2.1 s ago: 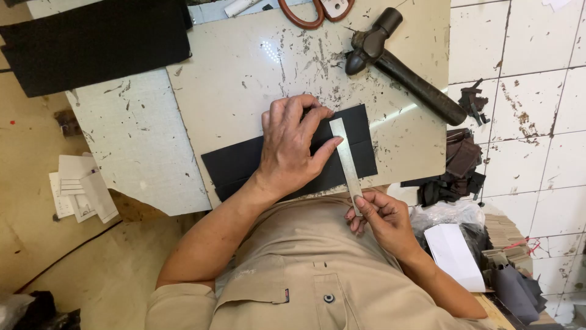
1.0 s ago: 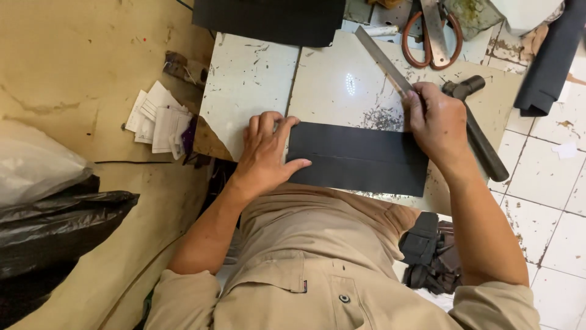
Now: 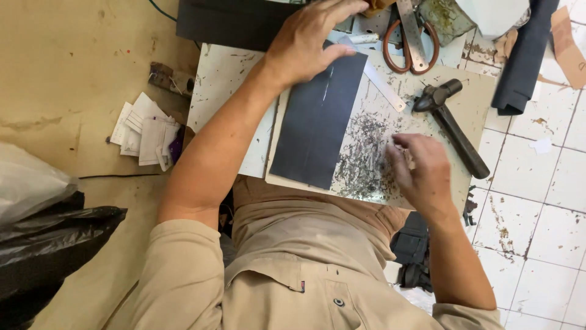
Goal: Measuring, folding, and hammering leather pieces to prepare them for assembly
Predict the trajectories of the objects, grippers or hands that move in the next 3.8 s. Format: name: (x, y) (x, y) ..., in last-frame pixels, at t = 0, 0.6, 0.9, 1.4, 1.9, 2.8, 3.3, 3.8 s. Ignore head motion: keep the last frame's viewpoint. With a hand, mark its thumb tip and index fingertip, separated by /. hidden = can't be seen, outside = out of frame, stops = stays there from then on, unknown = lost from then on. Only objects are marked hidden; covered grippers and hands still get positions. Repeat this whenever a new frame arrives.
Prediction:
ball-peen hammer: (452, 128) (449, 122) (453, 117) (373, 72) (351, 75) (356, 147) (351, 192) (354, 198)
seamed black leather panel: (319, 117) (331, 126) stops
left hand: (352, 53)/(363, 3) (317, 145)/(309, 117) (320, 120)/(310, 85) (322, 114)/(315, 83) (321, 113)/(315, 82) stops
right hand: (387, 149)/(391, 140) (441, 128)/(456, 112) (453, 125)/(459, 109) (373, 81)/(371, 59) (355, 87)/(350, 63) (367, 157)/(358, 137) (362, 198)/(352, 178) (363, 205)/(354, 184)

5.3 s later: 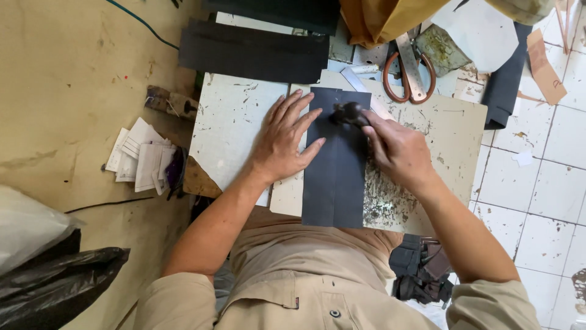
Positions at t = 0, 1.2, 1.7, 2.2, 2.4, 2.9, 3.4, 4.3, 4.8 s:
ball-peen hammer: (361, 119) (360, 168) (355, 220) (376, 210) (429, 179) (486, 186) (459, 110) stops
seamed black leather panel: (335, 158) (335, 158) (335, 158) (335, 158) (335, 158) (360, 177) outside hidden hidden
left hand: (324, 141)/(319, 111) (323, 139)/(319, 111) (324, 138)/(319, 112) (321, 137)/(316, 106) (330, 127)/(320, 86) (362, 144)/(356, 131) (386, 176)/(388, 157) (378, 175)/(381, 156) (216, 52)/(159, 30)
right hand: (365, 130)/(361, 111) (368, 175)/(359, 160) (366, 228)/(359, 209) (388, 216)/(382, 195) (425, 176)/(434, 164) (420, 172)/(442, 152) outside (441, 143)/(450, 132) (392, 127)/(397, 113)

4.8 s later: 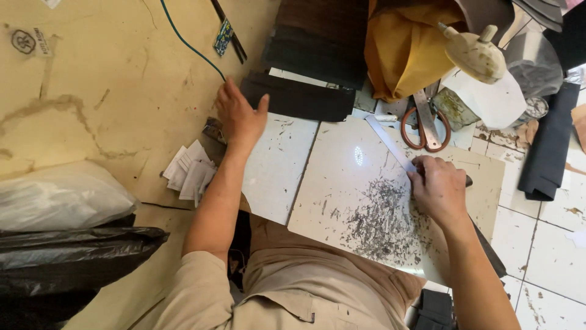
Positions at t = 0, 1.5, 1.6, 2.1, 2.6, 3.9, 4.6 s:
steel ruler: (392, 147) (390, 157) (381, 153) (373, 153) (373, 153) stops
wide black leather strip: (298, 98) (366, 186) stops
left hand: (267, 99)/(229, 80) (339, 201)/(345, 163) (346, 189)/(352, 152) (363, 191)/(374, 139) (366, 199)/(379, 140) (365, 187)/(377, 137) (365, 188)/(376, 136)
right hand: (411, 174)/(416, 163) (405, 125)/(402, 122) (392, 119)/(387, 117) (377, 129)/(380, 120) stops

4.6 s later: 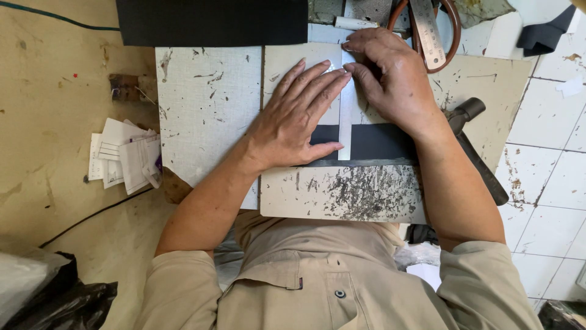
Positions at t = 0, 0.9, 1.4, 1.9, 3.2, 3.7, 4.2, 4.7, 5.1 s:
narrow black leather strip: hidden hidden hidden outside (348, 242) (335, 193) (340, 179) stops
left hand: (342, 148)/(347, 76) (345, 161)/(348, 75) (275, 21)/outside outside (285, 224)/(276, 185) (270, 193)/(265, 175) (265, 180)/(260, 186) stops
right hand: (348, 62)/(346, 47) (349, 60)/(346, 45) (436, 125)/(452, 98) (479, 143)/(490, 121) (400, 251)/(382, 241) (416, 193)/(420, 182) (415, 175)/(432, 166) (416, 173)/(433, 170) (416, 174)/(436, 171)

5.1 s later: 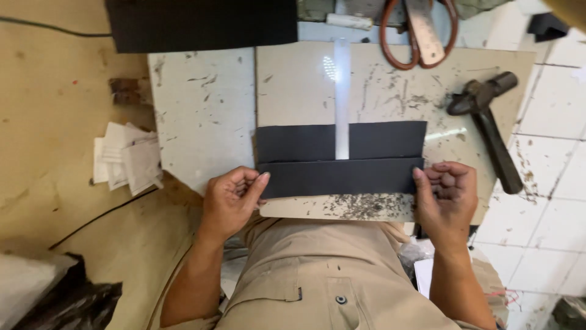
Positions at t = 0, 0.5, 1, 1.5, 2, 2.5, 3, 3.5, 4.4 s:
right hand: (419, 172)/(440, 169) (420, 172)/(441, 171) (420, 172)/(441, 171) (420, 170)/(440, 169) (419, 169)/(438, 167) (419, 168)/(438, 164) (417, 168)/(439, 163) (417, 167)/(437, 164) (415, 167)/(420, 152)

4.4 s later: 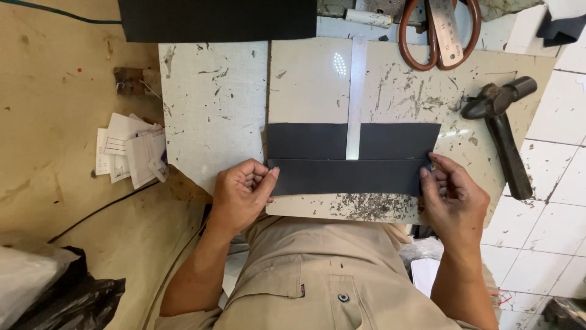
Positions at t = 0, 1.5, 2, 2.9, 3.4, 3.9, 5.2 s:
ball-peen hammer: (504, 139) (504, 139) (501, 129) (296, 169) (314, 169) (341, 174) (432, 179)
left hand: (277, 173)/(269, 187) (350, 194)/(344, 162) (333, 199)/(325, 170) (286, 204)/(283, 182) (288, 204)/(284, 180) (310, 199)/(296, 177) (389, 207)/(389, 180)
right hand: (426, 171)/(432, 155) (364, 186)/(380, 159) (477, 141)/(509, 124) (296, 180)/(287, 160) (318, 184)/(309, 163) (345, 187)/(338, 165) (434, 190)/(438, 169)

